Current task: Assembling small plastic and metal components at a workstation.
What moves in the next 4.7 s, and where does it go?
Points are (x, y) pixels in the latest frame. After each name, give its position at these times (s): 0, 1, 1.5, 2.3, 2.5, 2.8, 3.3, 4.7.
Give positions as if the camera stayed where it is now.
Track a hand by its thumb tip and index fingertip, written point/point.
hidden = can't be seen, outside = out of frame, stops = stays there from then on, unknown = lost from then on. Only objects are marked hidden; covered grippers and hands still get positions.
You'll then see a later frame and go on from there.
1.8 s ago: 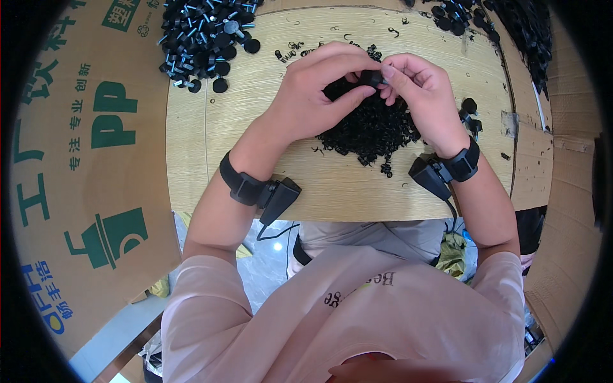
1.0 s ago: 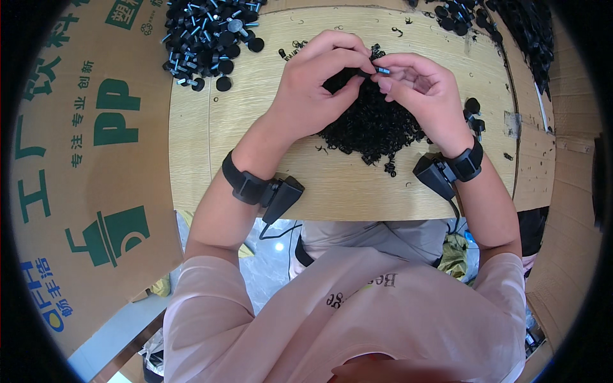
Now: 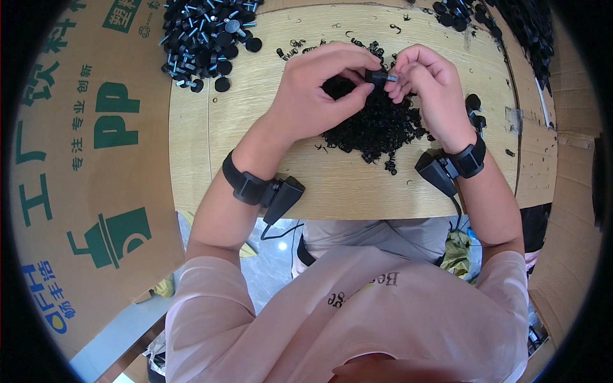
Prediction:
black leveling foot with threaded metal stem: (379, 78) (371, 67) (371, 72) (381, 87) (372, 75) (371, 70) (376, 80) (373, 63)
left hand: (364, 84)/(377, 64) (363, 77)/(367, 55) (366, 80)/(370, 59) (375, 95)/(381, 77) (369, 85)/(373, 65) (367, 78)/(369, 59) (374, 88)/(378, 69) (360, 77)/(364, 53)
right hand: (400, 68)/(392, 68) (386, 76)/(374, 62) (384, 82)/(377, 74) (391, 84)/(385, 79) (388, 82)/(380, 73) (385, 82)/(377, 68) (388, 84)/(384, 78) (391, 78)/(381, 76)

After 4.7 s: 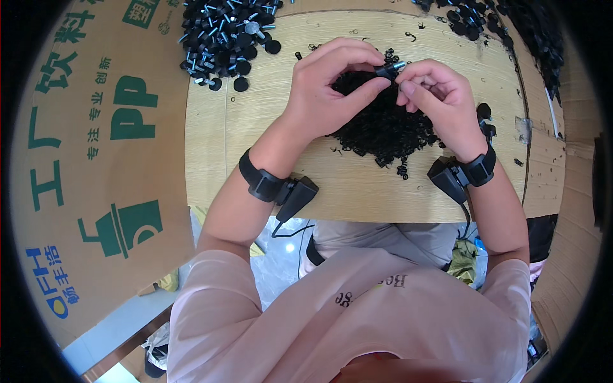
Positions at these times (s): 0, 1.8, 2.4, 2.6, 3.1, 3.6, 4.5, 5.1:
black leveling foot with threaded metal stem: (389, 70) (388, 80) (383, 71) (384, 71) (384, 79) (382, 86) (382, 73) (378, 69)
left hand: (376, 82)/(381, 59) (387, 92)/(391, 69) (380, 81)/(383, 59) (380, 81)/(383, 60) (384, 92)/(385, 70) (375, 94)/(386, 74) (373, 89)/(373, 61) (372, 79)/(376, 57)
right hand: (405, 84)/(396, 82) (404, 83)/(398, 75) (399, 83)/(389, 71) (399, 82)/(389, 71) (396, 86)/(391, 82) (398, 91)/(396, 79) (395, 90)/(389, 90) (409, 81)/(410, 78)

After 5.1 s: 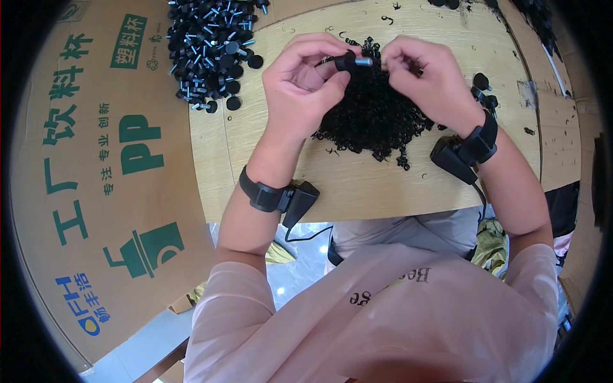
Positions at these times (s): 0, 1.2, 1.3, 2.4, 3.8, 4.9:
left hand: (349, 74)/(346, 51) (350, 77)/(350, 55) (350, 77)/(351, 55) (343, 75)/(343, 55) (339, 79)/(345, 64) (191, 52)/(183, 59)
right hand: (391, 67)/(391, 64) (371, 78)/(389, 73) (371, 78)/(393, 72) (377, 64)/(378, 56) (393, 52)/(399, 44) (387, 84)/(379, 70)

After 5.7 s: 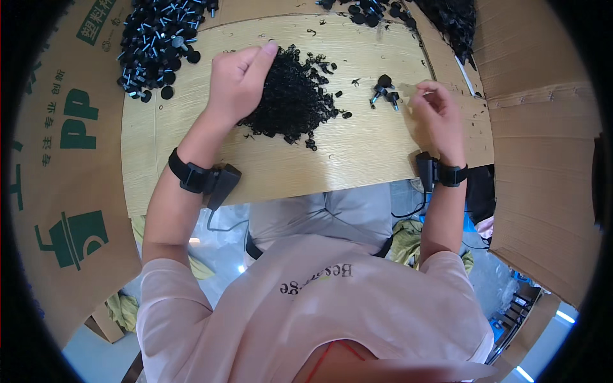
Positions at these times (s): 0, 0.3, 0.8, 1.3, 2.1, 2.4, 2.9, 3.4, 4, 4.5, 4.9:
black leveling foot with threaded metal stem: (393, 99) (389, 100) (278, 72) (277, 52) (273, 66) (282, 64) (276, 56) (274, 59) (274, 55) (271, 60) (278, 66)
left hand: (269, 45)/(253, 74) (279, 69)/(265, 94) (271, 64)/(277, 69) (274, 64)/(272, 70) (278, 81)/(272, 68) (277, 79)/(282, 57) (274, 71)/(277, 50) (273, 74)/(274, 50) (269, 70)/(269, 50) (270, 72)/(269, 53) (274, 78)/(277, 58)
right hand: (414, 98)/(416, 92) (398, 110)/(399, 96) (306, 75)/(300, 61) (294, 66)/(297, 50) (285, 66)/(283, 68) (290, 60)/(284, 61) (296, 62)/(286, 46) (286, 67)/(280, 56) (288, 65)/(284, 52) (284, 70)/(282, 62) (289, 71)/(287, 67)

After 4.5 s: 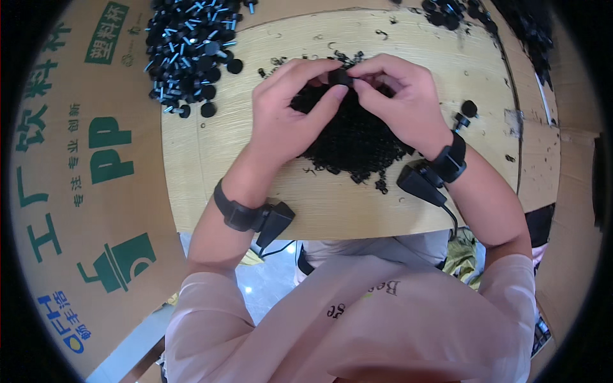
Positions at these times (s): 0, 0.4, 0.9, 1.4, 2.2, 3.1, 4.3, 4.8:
black leveling foot with threaded metal stem: (340, 79) (350, 88) (343, 88) (345, 94) (334, 87) (326, 83) (322, 86) (342, 75)
left hand: (338, 90)/(336, 66) (343, 98)/(347, 73) (329, 96)/(345, 75) (330, 97)/(347, 79) (327, 94)/(331, 72) (326, 96)/(328, 81) (320, 104)/(328, 87) (340, 89)/(342, 61)
right hand: (356, 86)/(352, 75) (362, 88)/(359, 81) (359, 83)/(352, 79) (358, 82)/(353, 83) (364, 71)/(357, 73) (394, 41)/(374, 45) (358, 83)/(357, 67) (357, 86)/(375, 86)

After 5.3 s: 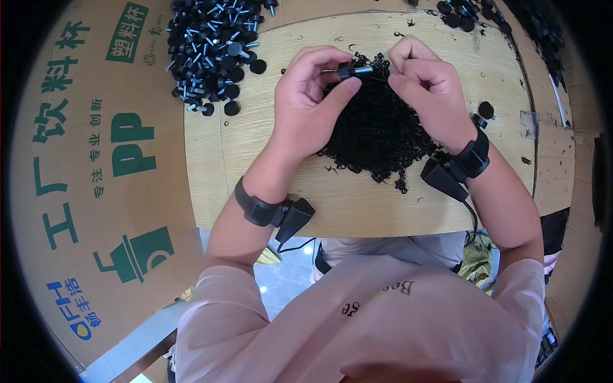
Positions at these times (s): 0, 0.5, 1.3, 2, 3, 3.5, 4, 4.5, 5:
black leveling foot with threaded metal stem: (351, 71) (353, 78) (354, 79) (349, 75) (290, 43) (220, 34) hidden hidden hidden
left hand: (355, 85)/(348, 56) (355, 95)/(346, 63) (351, 93)/(348, 65) (353, 89)/(342, 65) (287, 45)/(279, 31) (222, 40)/(219, 35) (188, 47)/(181, 47) (172, 56)/(160, 55) (334, 56)/(322, 27)
right hand: (387, 81)/(409, 94) (410, 62)/(416, 79) (377, 74)/(413, 85) (383, 69)/(400, 68) (412, 38)/(407, 41) (377, 94)/(376, 101) (491, 76)/(481, 75) (497, 134)/(495, 115) (480, 125)/(480, 114)

